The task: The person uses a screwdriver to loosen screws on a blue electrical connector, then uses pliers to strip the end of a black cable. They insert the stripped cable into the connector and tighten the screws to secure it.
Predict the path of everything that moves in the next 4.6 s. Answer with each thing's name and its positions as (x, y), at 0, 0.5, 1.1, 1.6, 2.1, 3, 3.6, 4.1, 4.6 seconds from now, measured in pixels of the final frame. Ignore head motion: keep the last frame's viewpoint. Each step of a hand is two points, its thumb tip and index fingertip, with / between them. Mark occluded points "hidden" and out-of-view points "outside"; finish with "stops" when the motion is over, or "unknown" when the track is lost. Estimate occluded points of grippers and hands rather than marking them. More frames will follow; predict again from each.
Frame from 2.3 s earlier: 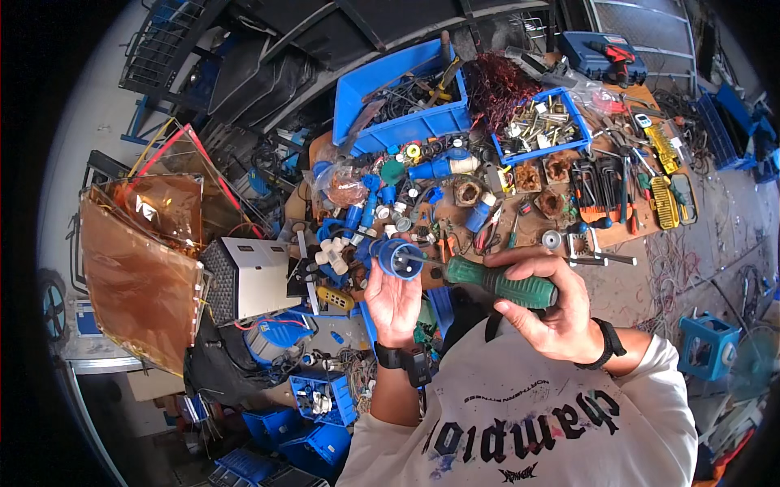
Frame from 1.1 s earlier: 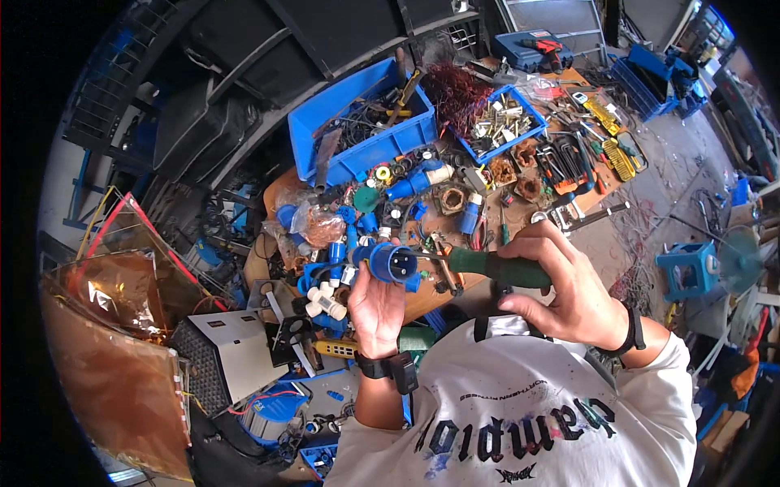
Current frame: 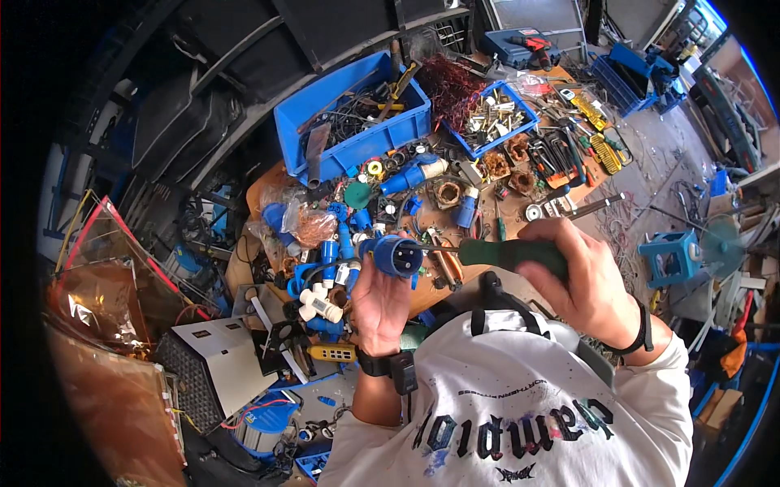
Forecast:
blue electrical plug connector: (394, 254) (393, 256) (396, 263) (396, 264) (398, 268) (410, 242) (402, 202) (420, 231) (421, 255)
large green-handled screwdriver: (495, 253) (493, 258) (502, 275) (508, 278) (500, 276) (523, 252) (584, 215) (573, 206) (535, 245)
left hand: (359, 256)/(379, 238) (359, 259)/(377, 241) (361, 263)/(379, 244) (362, 266)/(382, 245) (365, 268)/(386, 245) (387, 241)/(403, 226) (404, 200)/(389, 192) (393, 224)/(405, 217) (390, 247)/(407, 235)
right hand: (525, 278)/(528, 242) (521, 286)/(528, 243) (532, 303)/(528, 282) (532, 302)/(533, 269) (529, 304)/(521, 266) (541, 278)/(540, 245) (600, 236)/(601, 212) (592, 222)/(584, 201) (560, 261)/(546, 232)

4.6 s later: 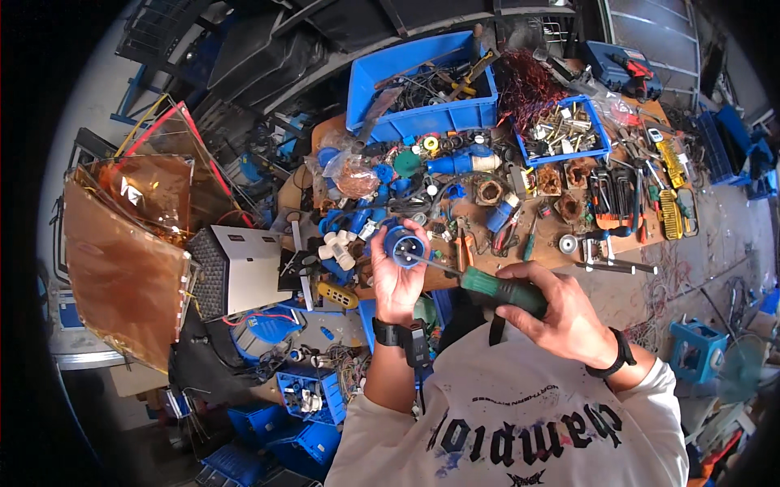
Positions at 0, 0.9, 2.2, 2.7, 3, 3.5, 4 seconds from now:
large green-handled screwdriver: (489, 285) (399, 299) (424, 283) (433, 286) (422, 286) (430, 280) (415, 283)
left hand: (380, 229)/(398, 224) (372, 227)/(393, 224) (382, 213)/(395, 209) (395, 211)/(403, 218) (393, 214)/(400, 223) (391, 216)/(398, 224) (385, 211)/(391, 217)
right hand: (506, 312)/(509, 277) (412, 333)/(415, 300) (426, 302)/(442, 274) (434, 305)/(442, 289) (434, 312)/(436, 283) (437, 298)/(433, 274) (418, 299)/(419, 280)

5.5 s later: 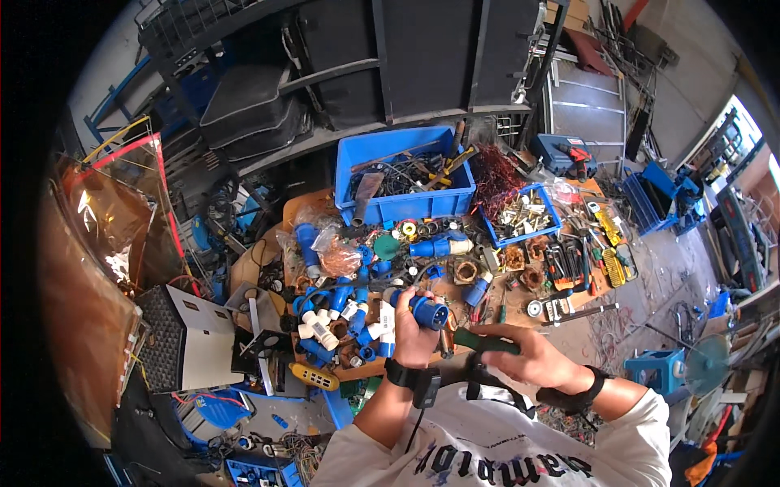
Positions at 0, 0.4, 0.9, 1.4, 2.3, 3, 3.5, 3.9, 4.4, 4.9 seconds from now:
blue electrical plug connector: (425, 310) (429, 313) (418, 310) (423, 311) (425, 307) (456, 300) (459, 301) (459, 300) (460, 304) (458, 308)
large green-handled screwdriver: (475, 342) (478, 346) (471, 344) (471, 342) (479, 337) (546, 301) (544, 293) (539, 293) (540, 291) (523, 311)
left hand: (411, 286)/(420, 295) (412, 289)/(420, 297) (402, 287)/(410, 293) (406, 287)/(414, 295) (407, 284)/(418, 290) (432, 278)/(441, 280) (435, 280)/(442, 281) (436, 277)/(443, 279) (435, 282)/(441, 285) (436, 287)/(441, 289)
right hand: (485, 352)/(477, 321) (485, 362)/(481, 337) (484, 355)/(494, 340) (482, 366)/(483, 339) (485, 365)/(490, 327) (551, 327)/(564, 293) (551, 319)/(562, 287) (544, 323)/(560, 287) (547, 314)/(553, 283) (555, 343)/(547, 328)

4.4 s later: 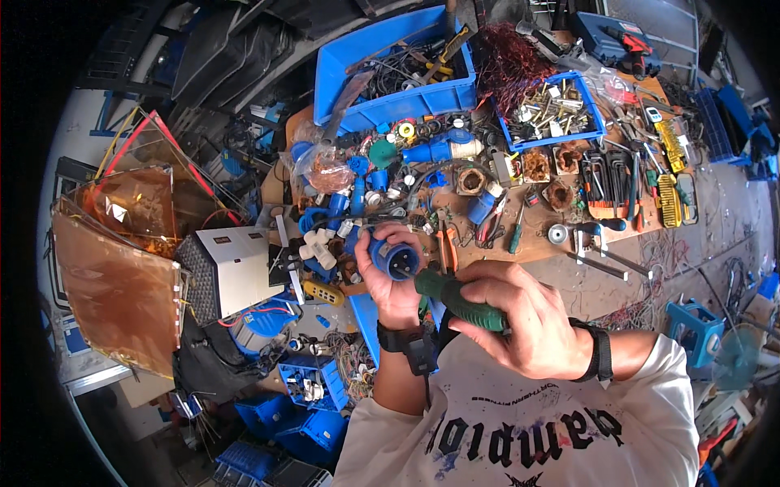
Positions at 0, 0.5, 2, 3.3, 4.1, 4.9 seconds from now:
blue electrical plug connector: (396, 258) (390, 264) (365, 236) (374, 237) (370, 238) (357, 237)
large green-handled screwdriver: (448, 292) (426, 311) (411, 285) (383, 305) (372, 299) (369, 297)
left hand: (362, 232)/(373, 233) (360, 240)/(370, 240) (346, 211)/(357, 217) (354, 209)/(367, 217) (352, 209)/(363, 215) (338, 209)/(347, 213)
right hand: (459, 327)/(468, 288) (473, 362)/(446, 350) (416, 294)/(421, 278) (382, 328)/(393, 291) (375, 330)/(395, 292) (383, 325)/(394, 294)

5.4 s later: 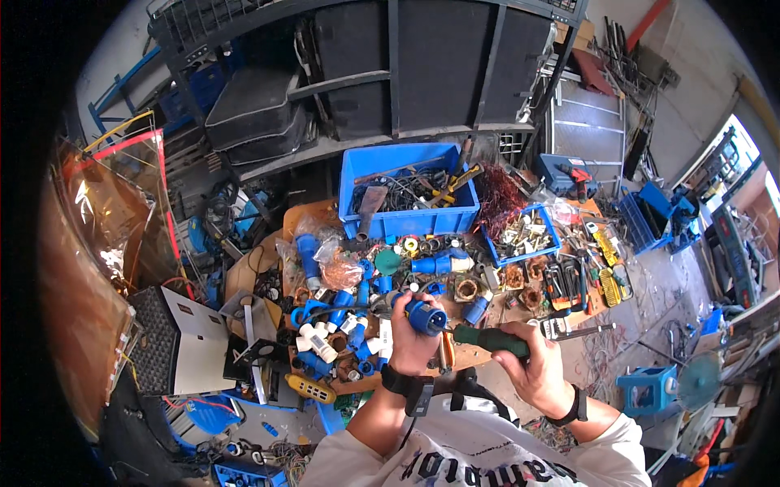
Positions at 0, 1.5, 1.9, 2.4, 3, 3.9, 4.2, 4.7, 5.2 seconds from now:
blue electrical plug connector: (423, 317) (406, 322) (406, 321) (407, 320) (408, 318) (413, 322) stops
large green-handled screwdriver: (480, 338) (464, 355) (472, 349) (470, 349) (478, 346) (479, 344) (480, 355) (480, 345) (481, 354)
left hand: (408, 294)/(417, 298) (388, 293)/(398, 297) (389, 292)/(399, 296) (392, 293)/(401, 295) (394, 293)/(402, 293) (395, 293)/(405, 298) stops
right hand: (491, 359)/(504, 331) (464, 392)/(475, 374) (467, 385)/(487, 345) (472, 384)/(481, 357) (476, 377)/(494, 345) (482, 383)/(494, 353) (490, 385)/(488, 366) (486, 379)/(495, 349) (488, 383)/(497, 362)

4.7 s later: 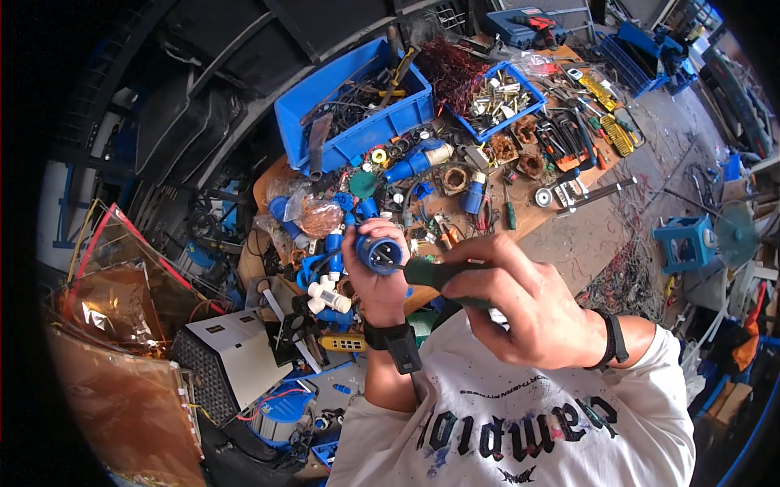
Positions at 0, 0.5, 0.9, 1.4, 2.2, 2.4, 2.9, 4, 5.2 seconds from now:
large green-handled screwdriver: (434, 275) (439, 288) (434, 275) (444, 267) (442, 273) (445, 280) (450, 258) (460, 273) (464, 270)
right hand: (462, 316)/(453, 278) (467, 319)/(457, 300) (466, 321)/(460, 290) (465, 309)/(464, 270) (476, 307)/(466, 283) (475, 315)/(466, 286) (462, 307)/(472, 239) (475, 329)/(476, 265) (486, 307)/(486, 262)

